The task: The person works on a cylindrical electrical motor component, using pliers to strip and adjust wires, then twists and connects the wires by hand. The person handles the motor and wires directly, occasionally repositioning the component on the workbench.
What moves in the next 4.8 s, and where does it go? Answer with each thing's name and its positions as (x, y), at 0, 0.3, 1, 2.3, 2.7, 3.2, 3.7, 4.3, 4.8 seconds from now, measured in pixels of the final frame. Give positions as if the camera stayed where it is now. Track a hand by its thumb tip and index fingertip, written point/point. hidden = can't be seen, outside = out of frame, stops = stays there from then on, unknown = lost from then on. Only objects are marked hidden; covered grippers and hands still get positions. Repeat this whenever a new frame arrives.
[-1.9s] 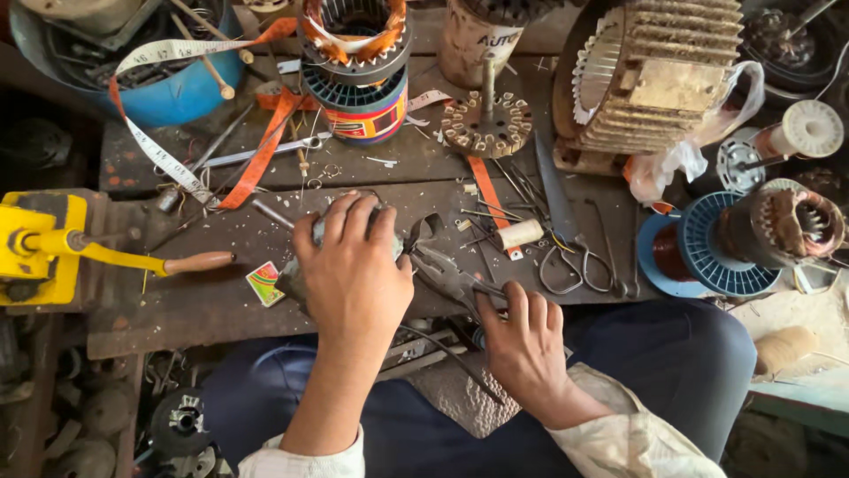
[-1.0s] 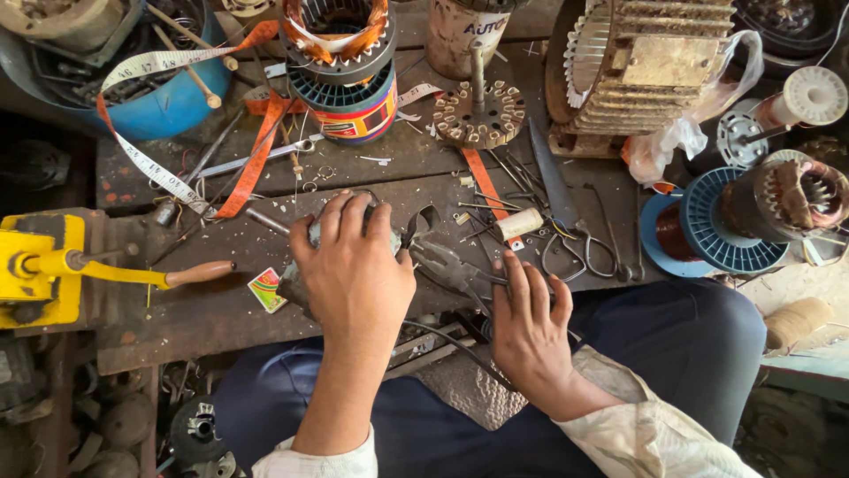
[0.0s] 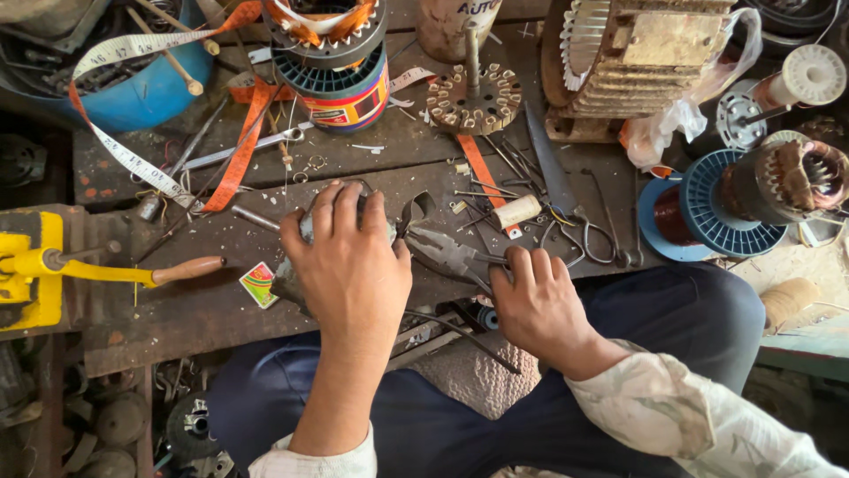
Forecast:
right hand: (501, 297)/(502, 276) (497, 304)/(497, 280) (485, 292)/(494, 266) (523, 309)/(490, 301) (502, 308)/(489, 262) (523, 309)/(502, 290) (499, 300)/(485, 254) (510, 289)/(516, 286) (512, 303)/(501, 285)

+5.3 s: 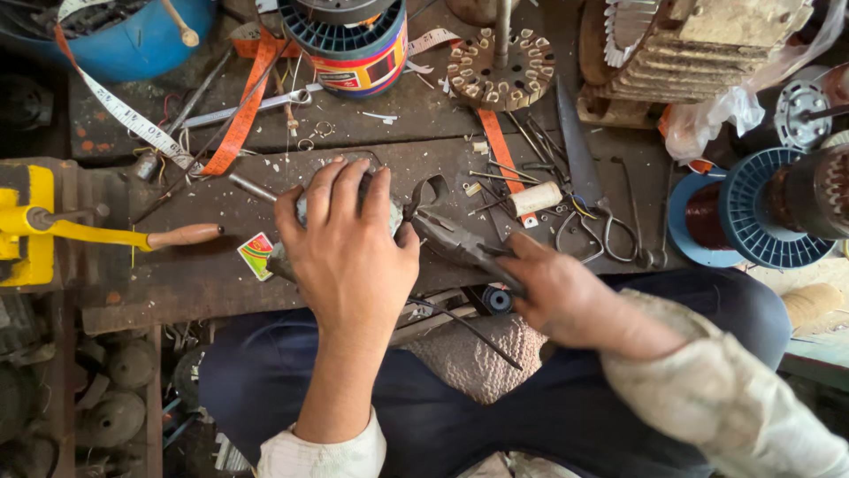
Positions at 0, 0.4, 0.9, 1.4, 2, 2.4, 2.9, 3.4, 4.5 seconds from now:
grey cylindrical electric motor with shaft and wires: (336, 219) (339, 226) (331, 223) (332, 229) (351, 221) (352, 238) stops
metal pliers with dark handles: (470, 247) (472, 254) (477, 247) (496, 254) (565, 136) (548, 147) stops
small white cylindrical capacitor: (536, 198) (536, 198) (536, 198) (536, 198) (536, 198) (522, 206) (523, 230) (478, 258) (494, 258)
left hand: (405, 223)/(381, 174) (407, 225)/(382, 176) (403, 224)/(379, 177) (401, 233)/(388, 185) (394, 249)/(406, 202) (507, 323)/(503, 303) (453, 263)/(453, 240) (472, 264)/(461, 247) (507, 269)/(480, 244)
right hand: (519, 302)/(495, 263) (513, 291)/(511, 278) (521, 301)/(507, 273) (540, 314)/(509, 270) (591, 185)/(585, 145) (538, 234)/(520, 196) (511, 252)/(499, 204) (487, 283)/(465, 240) (506, 281)/(476, 243)

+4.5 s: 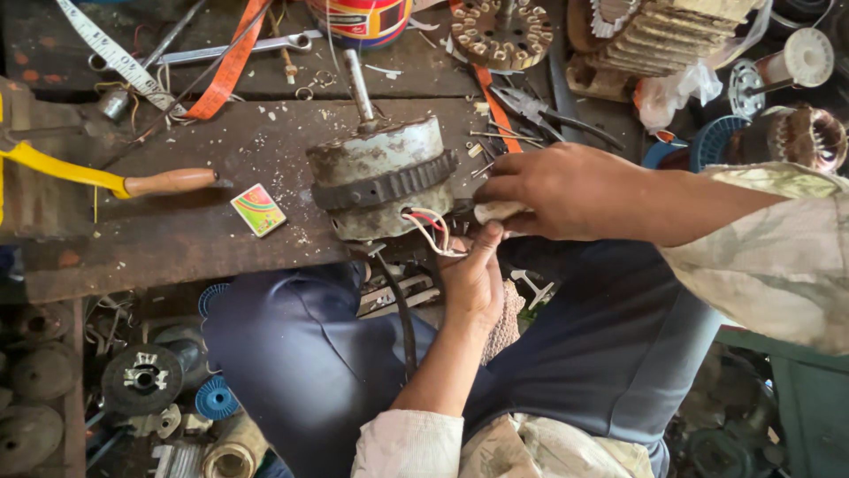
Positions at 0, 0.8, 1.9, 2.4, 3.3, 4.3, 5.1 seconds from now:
grey cylindrical electric motor with shaft and wires: (383, 181) (383, 181) (383, 181) (376, 162) (382, 153) (346, 172) (346, 172)
small white cylindrical capacitor: (496, 211) (493, 210) (469, 210) stops
left hand: (496, 231)/(467, 208) (496, 233)/(473, 212) (460, 221)/(440, 198) (458, 226)/(456, 208) (480, 226)/(462, 206) (432, 264)/(432, 253) (476, 249)/(475, 235)
right hand: (506, 234)/(475, 199) (502, 234)/(501, 201) (452, 132)/(451, 133) (472, 179)/(463, 176) (453, 152)/(452, 148) (486, 279)/(496, 260) (486, 246)/(487, 232)

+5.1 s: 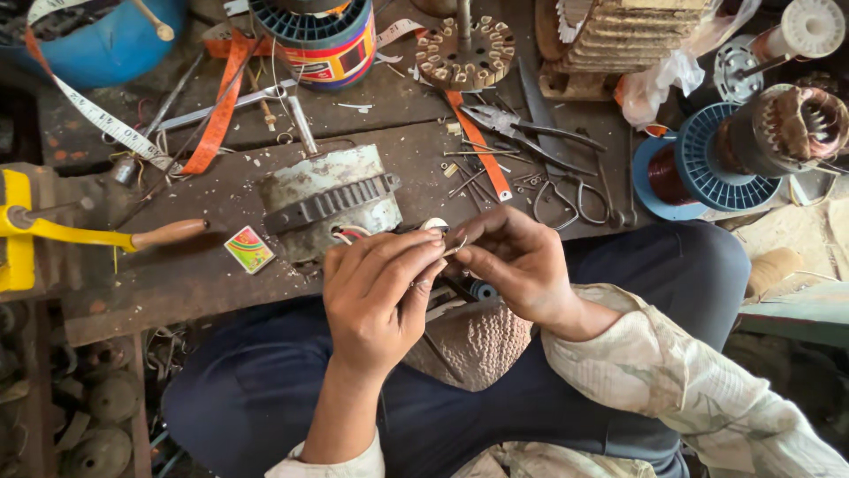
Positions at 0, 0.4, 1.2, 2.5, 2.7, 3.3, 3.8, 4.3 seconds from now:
left hand: (443, 259)/(434, 248) (441, 260)/(441, 244) (447, 263)/(448, 255) (442, 253)/(446, 252) (442, 253)/(446, 252) (411, 264)/(411, 263) (397, 285)/(413, 264) (393, 291)/(413, 274)
right hand: (467, 254)/(468, 240) (465, 261)/(468, 247) (472, 263)/(477, 250) (464, 260)/(468, 252) (482, 238)/(483, 231) (473, 274)/(475, 259) (444, 296)/(448, 286) (430, 281)/(435, 276)

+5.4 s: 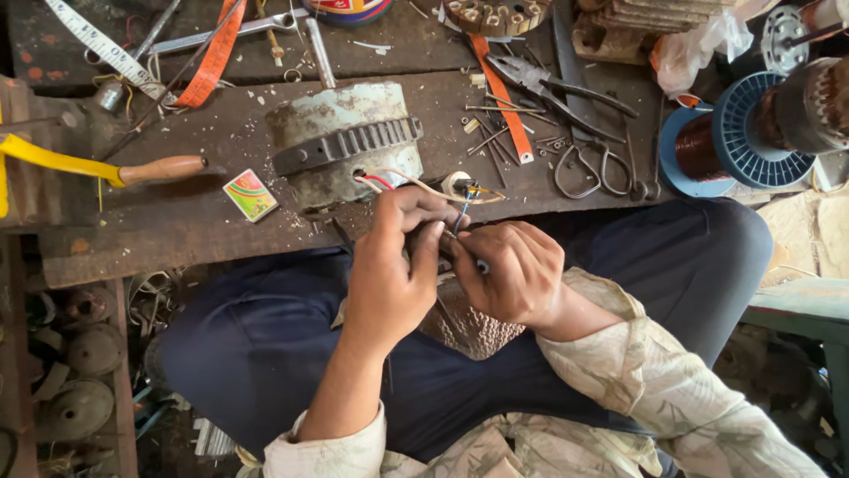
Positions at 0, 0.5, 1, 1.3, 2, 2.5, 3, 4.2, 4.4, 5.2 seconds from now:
grey cylindrical electric motor with shaft and wires: (346, 145) (346, 145) (346, 145) (346, 145) (346, 145) (346, 145) (346, 145) (357, 114) (360, 111) (385, 123)
small white cylindrical capacitor: (456, 185) (456, 185) (456, 185) (456, 185) (456, 185) (456, 185) (456, 185) (423, 210) (407, 224) (374, 243)
left hand: (437, 223)/(430, 201) (436, 217)/(419, 201) (435, 218)/(420, 201) (435, 220)/(426, 207) (433, 222)/(423, 206) (316, 240)/(324, 243) (352, 240)/(357, 233) (307, 226)/(287, 192) (281, 210)/(268, 167) (250, 170)/(258, 138)
right hand: (456, 238)/(468, 236) (470, 223)/(483, 219) (465, 222)/(477, 207) (460, 237)/(455, 242) (458, 225)/(471, 226) (448, 261)/(452, 242) (463, 239)/(433, 246) (447, 319)/(439, 311) (460, 287)/(454, 274) (456, 97)/(449, 72)

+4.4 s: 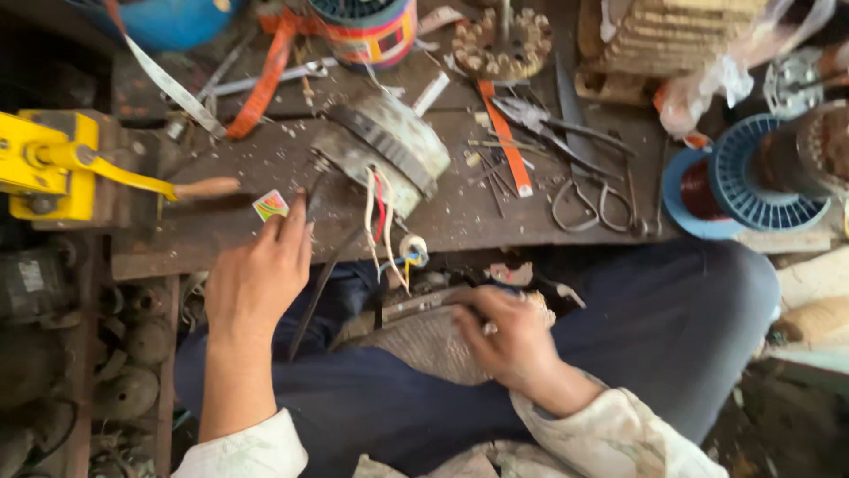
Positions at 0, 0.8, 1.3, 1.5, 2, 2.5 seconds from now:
grey cylindrical electric motor with shaft and wires: (382, 149) (397, 156) (400, 162) (398, 164) (399, 162) (405, 157)
small white cylindrical capacitor: (413, 248) (379, 260) (381, 264) (381, 262) (382, 261) (384, 256)
left hand: (309, 229)/(302, 193) (286, 194)/(294, 169) (284, 192)/(291, 174) (279, 192)/(291, 171) stops
right hand: (458, 310)/(454, 298) (466, 139)/(460, 118) (467, 122)/(467, 148) (463, 131)/(464, 147) (473, 137)/(463, 131) (470, 117)/(475, 145)

